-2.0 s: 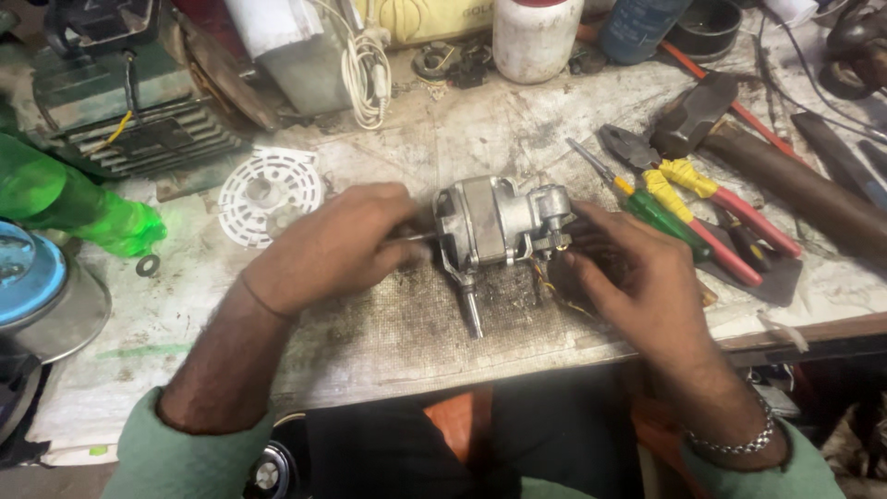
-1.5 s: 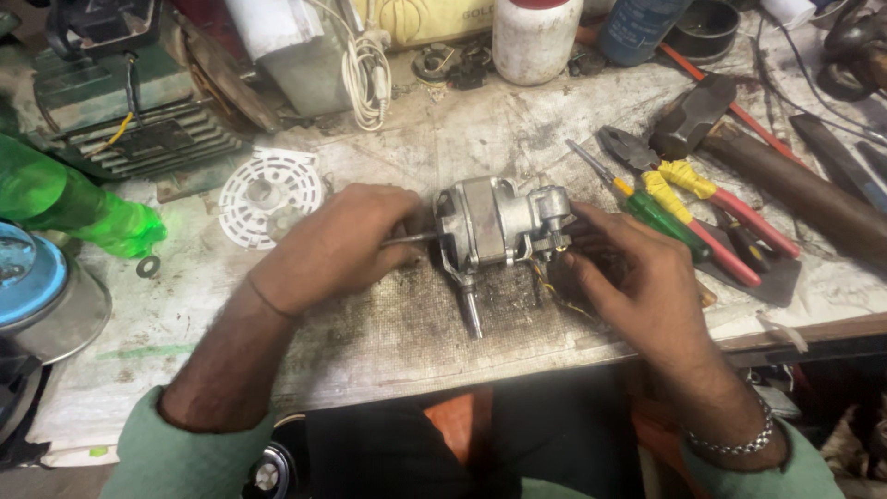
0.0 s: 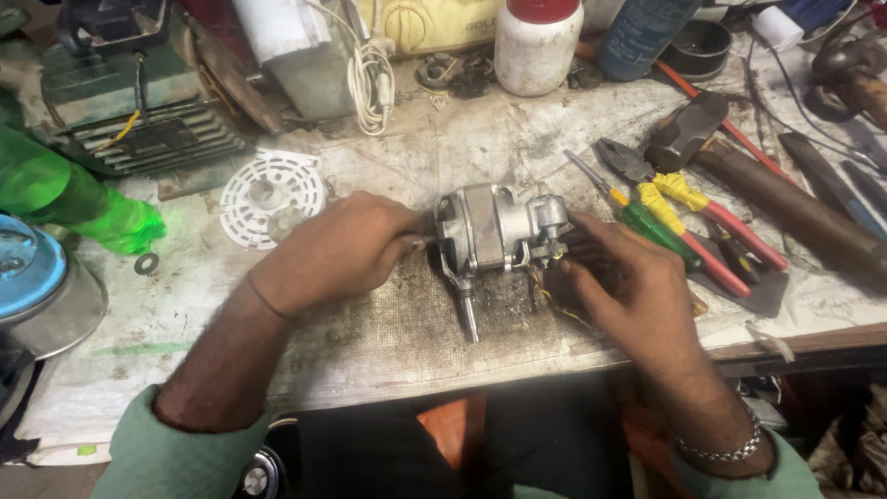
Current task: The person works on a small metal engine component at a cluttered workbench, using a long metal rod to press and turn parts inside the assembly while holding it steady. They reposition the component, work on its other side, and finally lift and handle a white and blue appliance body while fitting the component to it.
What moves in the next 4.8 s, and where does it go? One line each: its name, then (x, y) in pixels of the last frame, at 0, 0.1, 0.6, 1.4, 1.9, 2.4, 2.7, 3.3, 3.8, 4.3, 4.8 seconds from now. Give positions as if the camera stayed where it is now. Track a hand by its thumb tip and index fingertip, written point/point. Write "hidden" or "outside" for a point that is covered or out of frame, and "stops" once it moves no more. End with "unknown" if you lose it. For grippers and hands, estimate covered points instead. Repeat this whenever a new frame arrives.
left hand: (412, 233)/(427, 242) (414, 240)/(414, 255) (399, 238)/(420, 243) (411, 240)/(408, 245) (401, 238)/(403, 245) (408, 239)/(412, 250) (410, 247)/(405, 247) (406, 237)/(427, 248) (408, 237)/(429, 242) (423, 255)/(425, 251) (425, 258)/(424, 243)

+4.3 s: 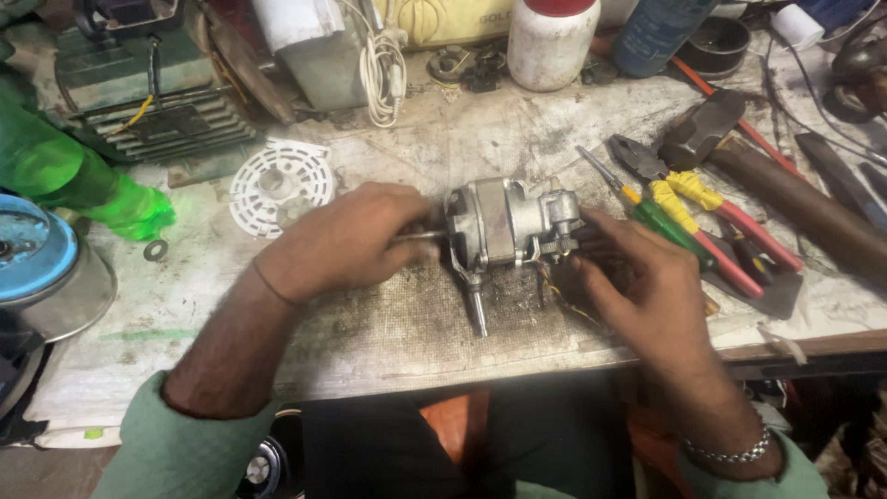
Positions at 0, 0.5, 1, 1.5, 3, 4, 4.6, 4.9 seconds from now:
left hand: (429, 250)/(431, 246) (431, 253)/(431, 237) (432, 247)/(432, 234) (419, 248)/(408, 242) (422, 236)/(429, 240) (412, 224)/(421, 239) (416, 227)/(443, 233) (429, 237)/(432, 237)
right hand: (582, 266)/(584, 208) (583, 265)/(586, 208) (582, 265)/(584, 211) (583, 267)/(585, 208) (574, 265)/(585, 255) stops

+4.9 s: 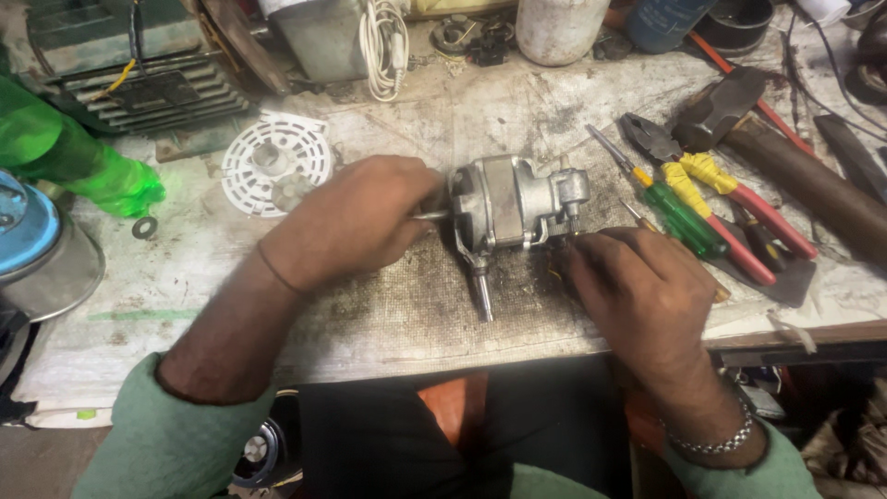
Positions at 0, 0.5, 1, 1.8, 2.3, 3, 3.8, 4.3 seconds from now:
left hand: (430, 219)/(432, 219) (422, 202)/(430, 220) (420, 208)/(431, 220) (421, 228)/(409, 225) (420, 231)/(423, 226) (416, 219)/(407, 224) (422, 223)/(433, 223) (419, 208)/(450, 216)
right hand: (572, 251)/(587, 242) (573, 248)/(589, 242) (574, 248)/(591, 238) (609, 245)/(621, 242) (612, 240)/(617, 232) (594, 246)/(614, 191) (588, 232)/(615, 164) (583, 232)/(615, 181)

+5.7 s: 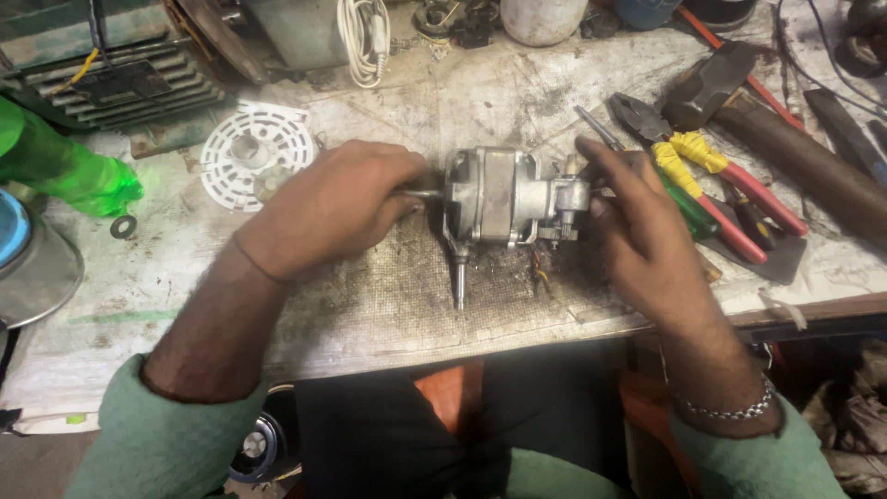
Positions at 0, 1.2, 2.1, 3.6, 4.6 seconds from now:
left hand: (412, 194)/(427, 201) (406, 192)/(412, 192) (409, 208)/(405, 201) (410, 211)/(404, 200) (403, 198)/(415, 210)
right hand: (601, 209)/(587, 142) (588, 209)/(593, 145) (593, 218)/(589, 153) (554, 242)/(572, 234) (551, 243)/(562, 230)

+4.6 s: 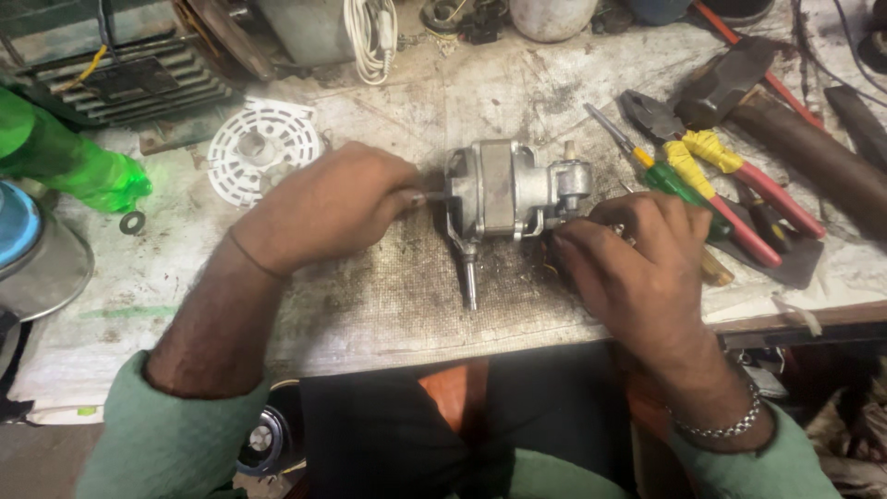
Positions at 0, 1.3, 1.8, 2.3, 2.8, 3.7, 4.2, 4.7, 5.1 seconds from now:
left hand: (409, 196)/(421, 208) (413, 219)/(403, 202) (409, 219)/(400, 215) (412, 218)/(404, 218) (402, 203)/(402, 206) (388, 197)/(395, 211) (400, 213)/(398, 201) (415, 206)/(407, 193) (409, 218)/(401, 199)
right hand: (558, 243)/(569, 230) (611, 218)/(620, 202) (616, 221)/(617, 202) (602, 224)/(609, 204) (597, 230)/(595, 215) (599, 226)/(597, 211) stops

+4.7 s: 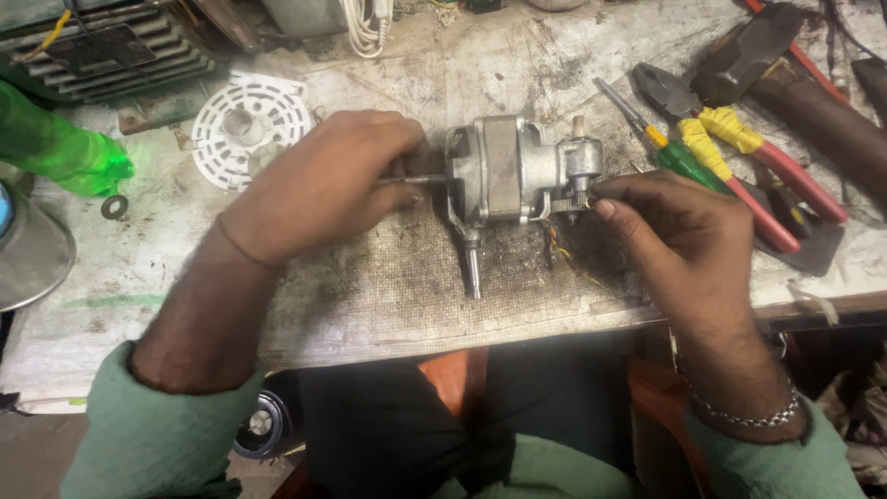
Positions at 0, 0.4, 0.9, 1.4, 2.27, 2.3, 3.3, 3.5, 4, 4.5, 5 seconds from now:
left hand: (414, 188)/(405, 175) (407, 201)/(399, 182) (367, 187)/(373, 171) (359, 168)/(359, 181) (362, 198)/(361, 188) (361, 198)/(361, 189) (362, 197)/(364, 188) (362, 187)/(367, 198) (369, 196)/(373, 193) stops
right hand: (605, 209)/(603, 191) (604, 209)/(602, 190) (601, 206)/(598, 186) (592, 209)/(584, 189) (591, 213)/(591, 192) (591, 213)/(590, 194) (596, 221)/(597, 199) (596, 219)/(596, 197) (596, 218)/(599, 193) stops

